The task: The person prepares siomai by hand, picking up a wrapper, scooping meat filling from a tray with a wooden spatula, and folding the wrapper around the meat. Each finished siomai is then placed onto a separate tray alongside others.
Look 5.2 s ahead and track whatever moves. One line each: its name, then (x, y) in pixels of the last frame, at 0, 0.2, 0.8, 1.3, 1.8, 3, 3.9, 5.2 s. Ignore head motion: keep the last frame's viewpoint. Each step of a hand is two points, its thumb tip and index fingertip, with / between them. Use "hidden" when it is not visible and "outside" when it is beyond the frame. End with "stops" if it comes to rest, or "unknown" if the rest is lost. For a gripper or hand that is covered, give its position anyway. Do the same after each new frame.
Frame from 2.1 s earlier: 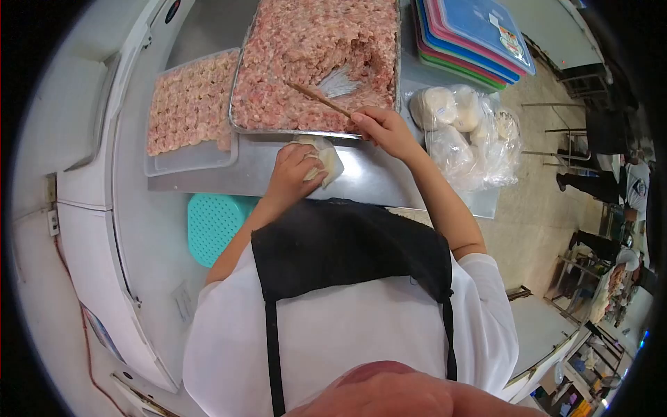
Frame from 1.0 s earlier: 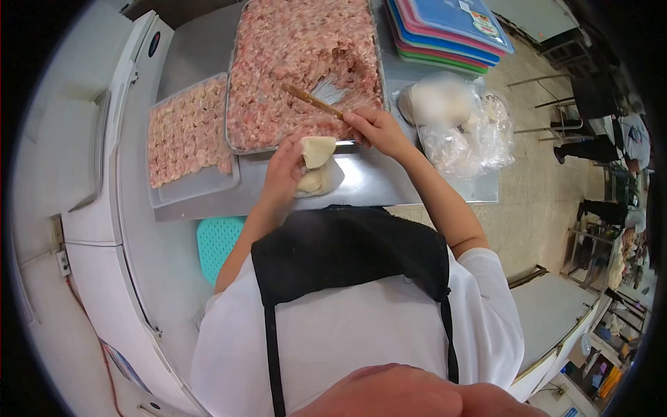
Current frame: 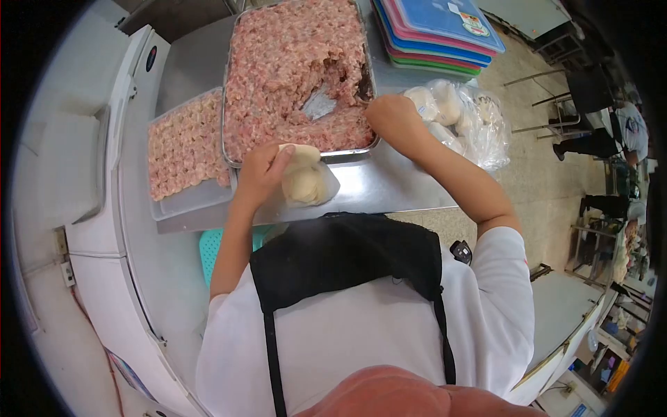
wooden spatula: (365, 100) (375, 88) (333, 118) (325, 116) (329, 117) (315, 102) (307, 100) (317, 106)
siomai wrapper / siomai: (300, 155) (295, 142) (282, 141) (280, 116) (270, 131) (274, 107) (282, 96) (268, 106)
left hand: (288, 152)/(292, 143) (284, 142)/(294, 131) (266, 121)/(282, 115) (270, 125)/(278, 102) (260, 134)/(265, 123) (233, 104)/(264, 87) (236, 93)/(271, 76) (270, 113)/(247, 76)
right hand: (379, 118)/(381, 120) (403, 92)/(405, 93) (360, 127)/(364, 124) (348, 119)/(356, 123) (355, 121)/(362, 129) (353, 113)/(353, 106) (337, 110)/(331, 102) (351, 110)/(354, 116)

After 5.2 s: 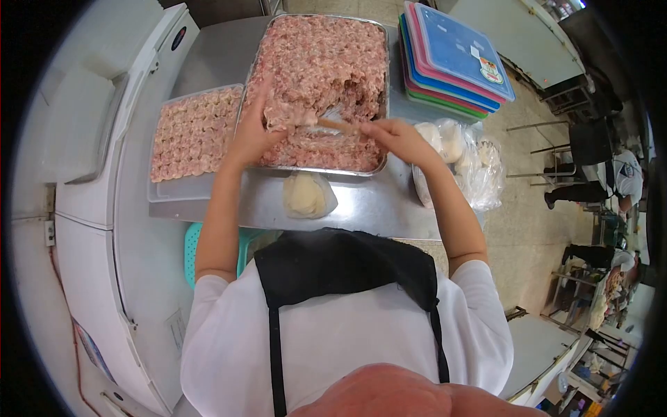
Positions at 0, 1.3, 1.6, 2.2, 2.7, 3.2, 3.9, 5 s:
wooden spatula: (333, 124) (353, 125) (337, 124) (340, 135) (353, 121) (366, 123) (365, 120) (361, 125)
siomai wrapper / siomai: (289, 115) (301, 125) (300, 123) (305, 132) (300, 123) (205, 152) (216, 165) (210, 171)
left hand: (288, 121)/(276, 81) (319, 141)/(314, 110) (319, 133)/(309, 120) (319, 150)/(323, 123) (323, 137)/(315, 106) (210, 167)/(199, 147) (230, 184)/(217, 150) (207, 186)/(204, 160)
right hand: (365, 134)/(365, 140) (386, 140)/(380, 131) (377, 134)/(374, 122) (379, 146)/(374, 134) (388, 136)/(384, 124) (389, 138)/(386, 128) (388, 137)/(385, 129) (382, 141)/(377, 133)

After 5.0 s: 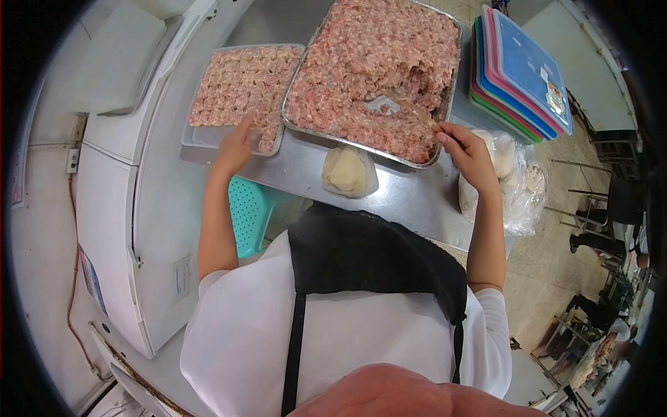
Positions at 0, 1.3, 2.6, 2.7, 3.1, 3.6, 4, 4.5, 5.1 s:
wooden spatula: (423, 115) (441, 102) (396, 123) (395, 119) (401, 106) (369, 123) (362, 140) (369, 124) (344, 138)
siomai wrapper / siomai: hidden hidden (356, 171) (355, 171) (349, 144) (341, 145) (335, 157) (330, 146) (321, 149)
left hand: (247, 140)/(250, 112) (336, 168)/(340, 156) (356, 173)/(353, 167) (357, 164)/(355, 159) (343, 115)/(353, 119) (344, 139)/(350, 134) (334, 143)/(345, 141) (319, 132)/(326, 132) (311, 129)/(326, 130)
right hand: (441, 137)/(437, 128) (459, 116)/(458, 117) (409, 137)/(413, 141) (411, 136)/(413, 140) (410, 136)/(411, 135) (351, 152)/(357, 153) (346, 161)/(350, 171) (341, 150)/(350, 150) (332, 169)/(332, 171)

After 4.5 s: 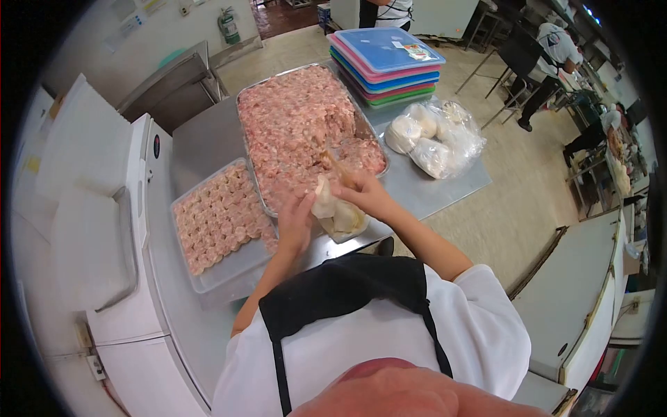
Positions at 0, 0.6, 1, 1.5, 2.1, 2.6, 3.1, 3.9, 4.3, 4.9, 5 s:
wooden spatula: (336, 165) (328, 186) (328, 206) (334, 181) (337, 150) (335, 175) (316, 178) (336, 147) (328, 155) (326, 171) (321, 165)
siomai wrapper / siomai: (323, 198) (318, 207) (277, 199) (268, 200) (268, 195) (282, 188) (281, 173) (254, 161) (283, 172) (303, 177) (294, 173)
left hand: (309, 194)/(314, 191) (301, 200)/(310, 194) (262, 196)/(266, 183) (260, 195)/(266, 187) (257, 192)/(260, 180) (274, 185)/(278, 176) (254, 165)/(276, 150) (266, 166)/(249, 143) (294, 178)/(281, 149) (313, 185)/(306, 168) (312, 178)/(302, 167)
right hand: (332, 193)/(337, 192) (337, 211)/(337, 214) (349, 218)/(353, 218) (356, 188)/(354, 185) (356, 151)/(359, 151) (347, 174)/(355, 179) (348, 179)/(344, 172) (353, 148)/(364, 146) (356, 158)/(362, 162) (357, 173)/(355, 166) (352, 179)/(349, 171)

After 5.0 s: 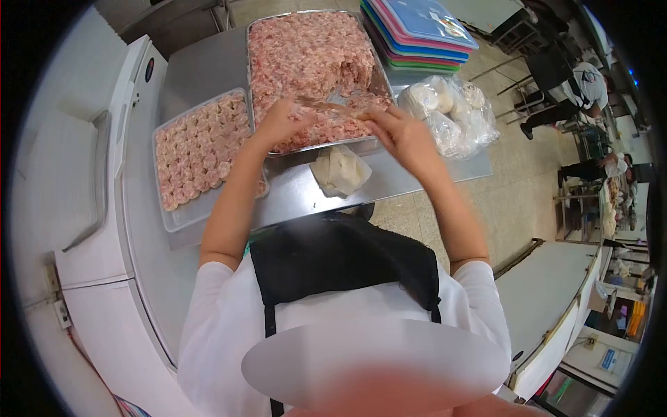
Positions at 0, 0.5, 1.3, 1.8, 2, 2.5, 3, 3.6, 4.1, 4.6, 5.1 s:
wooden spatula: (336, 108) (346, 128) (395, 151) (414, 187) (397, 198) (385, 170) (364, 179) (340, 173) (389, 157) (415, 166) (399, 145)
siomai wrapper / siomai: (300, 112) (312, 119) (365, 147) (386, 191) (351, 203) (228, 187) (238, 171) stops
left hand: (319, 121)/(309, 108) (326, 134)/(323, 106) (387, 164)/(377, 134) (409, 198)/(398, 172) (371, 209)/(356, 192) (236, 196)/(219, 178) (246, 181)/(228, 156) (238, 181)/(229, 157) (345, 190)/(343, 172) (355, 186)/(348, 166) (208, 229)/(191, 233)
right hand: (368, 131)/(366, 122) (379, 144)/(375, 136) (432, 160)/(424, 149) (453, 194)/(444, 184) (434, 203)/(426, 194) (415, 197)/(406, 189) (386, 210)/(381, 202) (366, 200)/(363, 190) (414, 189)/(405, 183) (439, 191)/(430, 187) (413, 162)/(413, 155)

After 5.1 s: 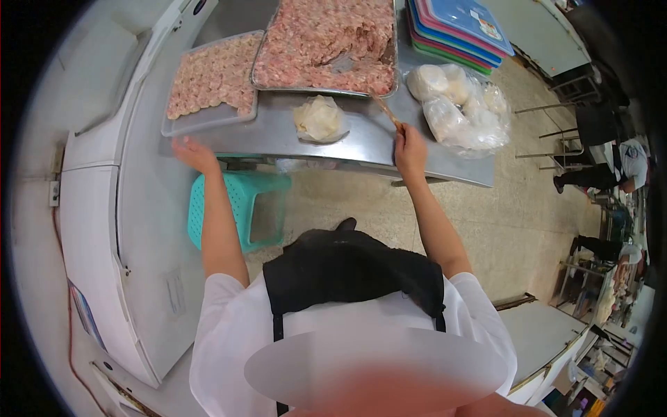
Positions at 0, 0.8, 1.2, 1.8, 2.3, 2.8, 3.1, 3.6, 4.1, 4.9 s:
wooden spatula: (389, 113) (393, 117) (390, 118) (386, 121) (385, 115) (375, 118) (396, 110) (387, 104) (385, 105) (396, 103)
left hand: (187, 136)/(175, 137) (224, 122)/(199, 114) (224, 122)/(200, 112) (223, 120)/(199, 111) (226, 124)/(202, 116) (233, 126)/(209, 117) (258, 106)/(234, 101) (263, 105)/(236, 99) (264, 105)/(239, 99) (315, 107)/(310, 104)
right hand: (399, 133)/(402, 126) (399, 135)/(404, 134) (397, 138)/(400, 136) (395, 141)/(398, 142) (396, 136)/(400, 139) (395, 140)/(398, 140) (407, 129)/(407, 124) (402, 119)/(402, 116) (400, 121)/(400, 118) (405, 117)/(405, 114)

